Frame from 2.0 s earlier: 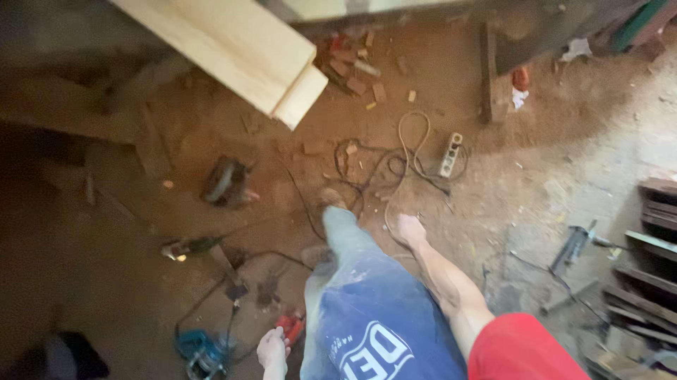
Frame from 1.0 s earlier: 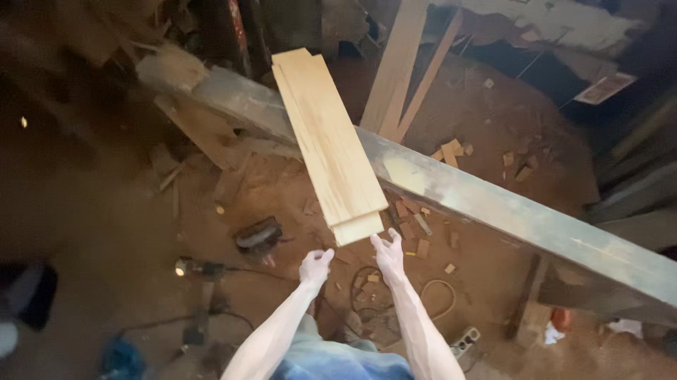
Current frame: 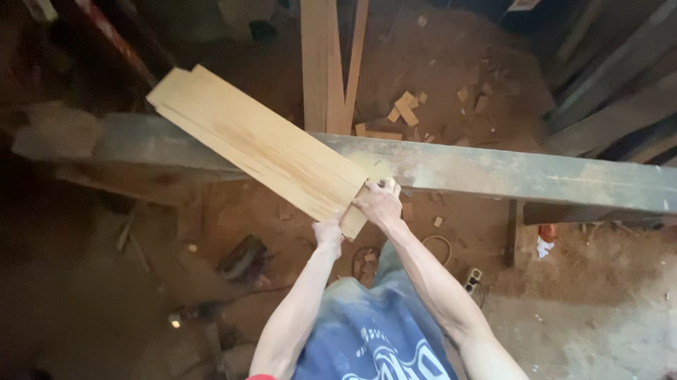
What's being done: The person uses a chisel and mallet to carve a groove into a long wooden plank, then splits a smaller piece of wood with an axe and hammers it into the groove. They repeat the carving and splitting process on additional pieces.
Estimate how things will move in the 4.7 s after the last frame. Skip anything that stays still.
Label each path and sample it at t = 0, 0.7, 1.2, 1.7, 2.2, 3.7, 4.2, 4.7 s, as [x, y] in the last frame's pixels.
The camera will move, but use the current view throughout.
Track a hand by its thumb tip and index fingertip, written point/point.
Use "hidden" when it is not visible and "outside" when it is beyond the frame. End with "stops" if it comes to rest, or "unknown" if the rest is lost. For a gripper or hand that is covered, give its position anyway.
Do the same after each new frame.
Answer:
wide pale board with tenon ends: [264, 148] [208, 173] stops
long grooved plank with mortises: [335, 74] [335, 74] [335, 74] [331, 15] [431, 19] [540, 219] [540, 218] [545, 230]
left hand: [340, 209]/[332, 210] [368, 147]/[360, 144] [357, 138]/[347, 136] [357, 137]/[346, 134] [362, 143]/[351, 144] [454, 182]/[410, 195] [483, 210]/[459, 173] [476, 212]/[452, 177]
right hand: [356, 203]/[367, 183] [371, 122]/[371, 121] [330, 62]/[343, 52] [330, 54]/[342, 45] [405, 84]/[414, 77] [532, 234]/[560, 218] [524, 223]/[544, 204] [519, 228]/[536, 206]

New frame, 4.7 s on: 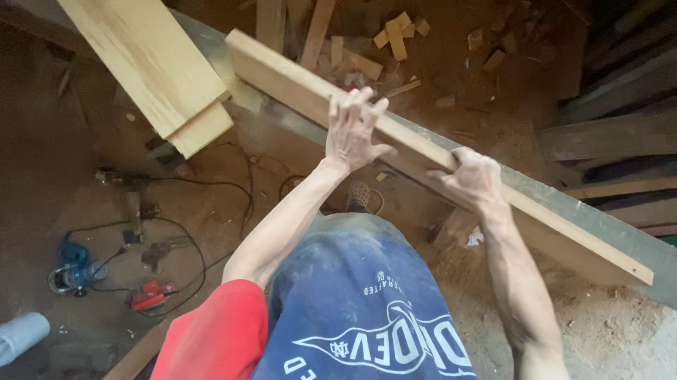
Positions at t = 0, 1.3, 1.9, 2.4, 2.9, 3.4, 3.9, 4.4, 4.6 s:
long grooved plank with mortises: [423, 158] [359, 155] [334, 174] [365, 181] [447, 143] stops
chisel with frayed wooden handle: hidden hidden hidden hidden hidden [266, 126] [266, 126] [278, 146] [253, 159]
left hand: [392, 148]/[375, 104] [323, 115]/[290, 127] [290, 134]/[266, 140] [313, 115]/[291, 127] [262, 209]/[263, 206] [232, 212]/[230, 212] [250, 167]/[248, 168] [270, 181]/[269, 184] [261, 175]/[247, 179]
right hand: [431, 176]/[454, 159] [418, 168]/[417, 154] [414, 174]/[413, 167] [419, 185]/[415, 175] [359, 203]/[361, 204] [270, 196]/[274, 193] [276, 158]/[281, 159] [269, 156]/[270, 157] [261, 179]/[260, 180]

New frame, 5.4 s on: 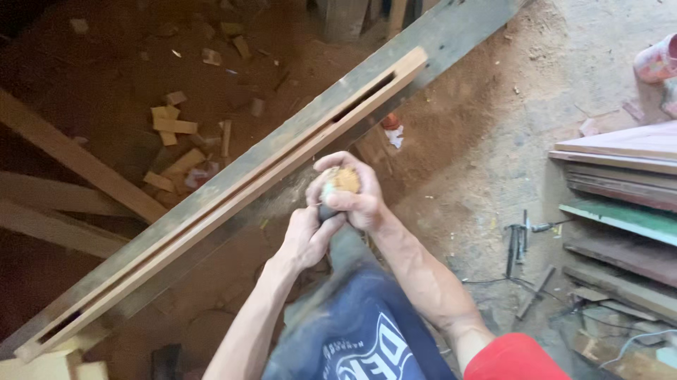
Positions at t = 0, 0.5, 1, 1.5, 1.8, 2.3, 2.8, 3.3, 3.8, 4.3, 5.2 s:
long grooved plank with mortises: [233, 195] [252, 172] [262, 162] [259, 160] [259, 161] [266, 163] [270, 161] [275, 171] [268, 164] [270, 157] [255, 128]
chisel with frayed wooden handle: [336, 195] [443, 32] outside [395, 27] [380, 35] [396, 2] outside outside [398, 29] [384, 47] [309, 1]
left hand: [343, 220]/[341, 217] [308, 154]/[299, 138] [323, 153]/[317, 144] [326, 163]/[320, 142] [325, 159]/[319, 140] [321, 166]/[315, 147] [324, 164]/[316, 145] [317, 168]/[310, 152] [324, 166]/[315, 148] [328, 162]/[322, 145] [243, 126]/[216, 138]
right hand: [332, 199]/[324, 172] [465, 57]/[482, 47] [436, 58]/[455, 56] [417, 63]/[422, 68] [422, 70]/[416, 80] [424, 57]/[426, 66] [511, 34]/[491, 47] [436, 55]/[444, 58] [390, 73]/[405, 72] [410, 69]/[403, 88] outside

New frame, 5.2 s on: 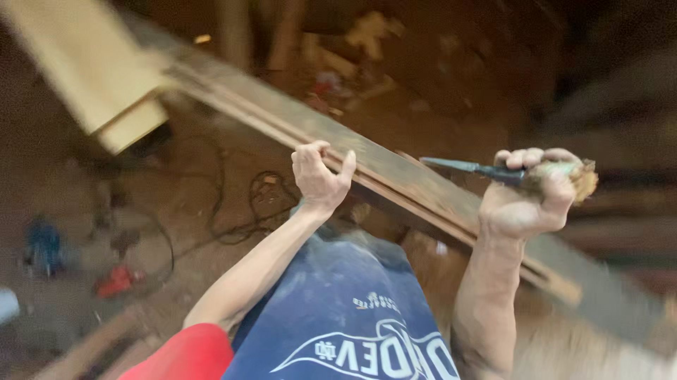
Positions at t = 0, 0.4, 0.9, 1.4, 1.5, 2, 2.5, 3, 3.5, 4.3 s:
long grooved plank with mortises: [365, 179] [302, 150] [290, 118] [290, 109] [286, 108] [269, 93] [273, 87] [278, 88] [269, 79] [298, 95]
chisel with frayed wooden handle: [513, 175] [293, 70] [179, 24] [199, 40] [188, 36] [198, 25] [168, 5] outside outside hidden
left hand: [351, 157]/[324, 146] [297, 115]/[254, 132] [293, 101]/[248, 106] [294, 97]/[251, 103] [294, 95]/[257, 102] [291, 83]/[249, 93] [295, 73]/[249, 82] [294, 75]/[251, 88] [290, 66]/[243, 89] [289, 81]/[251, 93]
right hand: [551, 174]/[552, 156] [315, 44]/[303, 45] [178, 32]/[180, 17] [176, 56]/[183, 41] [179, 58]/[185, 45] [173, 33]/[181, 31] [158, 23]/[167, 18] [146, 2]/[161, 4] [102, 9]/[121, 11] outside

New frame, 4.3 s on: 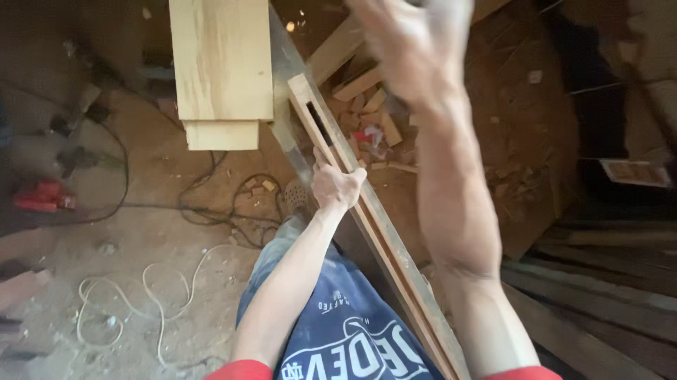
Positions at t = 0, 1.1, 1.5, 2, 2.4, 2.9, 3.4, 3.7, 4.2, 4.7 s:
long grooved plank with mortises: [376, 227] [402, 313] outside outside [377, 298] [343, 339] [266, 323] [266, 323] [266, 323] outside
chisel with frayed wooden handle: hidden [437, 258] [595, 270] outside outside [454, 304] [321, 250] [249, 230] [270, 248] [391, 306]
left hand: [359, 170]/[318, 152] [378, 176]/[376, 156] [604, 239]/[507, 102] [512, 281]/[529, 245] [379, 269]/[389, 263] [370, 303]/[371, 269] [298, 232]/[316, 227] [245, 214]/[256, 209] [248, 201]/[268, 205] [371, 249]/[383, 227]
right hand: [343, 36]/[351, 48] [407, 262]/[420, 252] [563, 225]/[614, 227] outside outside [464, 307]/[476, 300] [329, 282]/[344, 253] [297, 297]/[308, 259] [287, 303]/[292, 277] [363, 335]/[368, 301]

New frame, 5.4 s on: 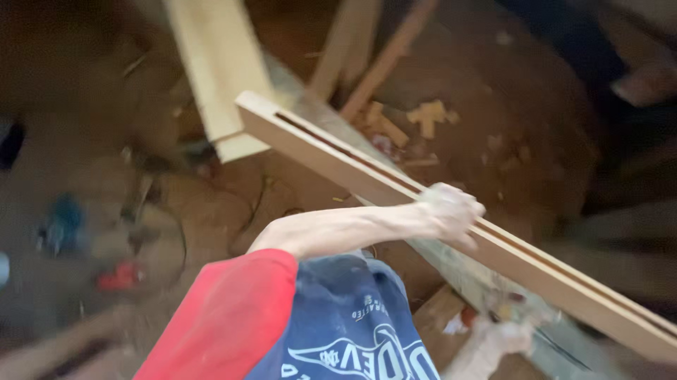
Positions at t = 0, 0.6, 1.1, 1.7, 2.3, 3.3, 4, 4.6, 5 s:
long grooved plank with mortises: [455, 227] [411, 238] [426, 224] [360, 211] [433, 222] [428, 224] [428, 224] [428, 224] hidden
chisel with frayed wooden handle: [540, 336] [563, 294] [519, 298] [442, 315] [430, 279] [426, 273] [499, 182] [466, 160] [461, 136]
left hand: [471, 253]/[464, 220] [380, 243]/[382, 217] [358, 225]/[351, 199] [355, 227]/[355, 208] [423, 228]/[424, 214] [394, 240]/[392, 229] [472, 184]/[468, 175] [472, 166]/[461, 169] [453, 152]/[446, 142]
right hand: [539, 303]/[527, 300] [561, 281]/[561, 263] [508, 277]/[503, 273] [427, 296]/[425, 298] [414, 277]/[417, 281] [413, 279]/[414, 281] [489, 198]/[507, 184] [472, 186]/[481, 172] [499, 186]/[515, 178]

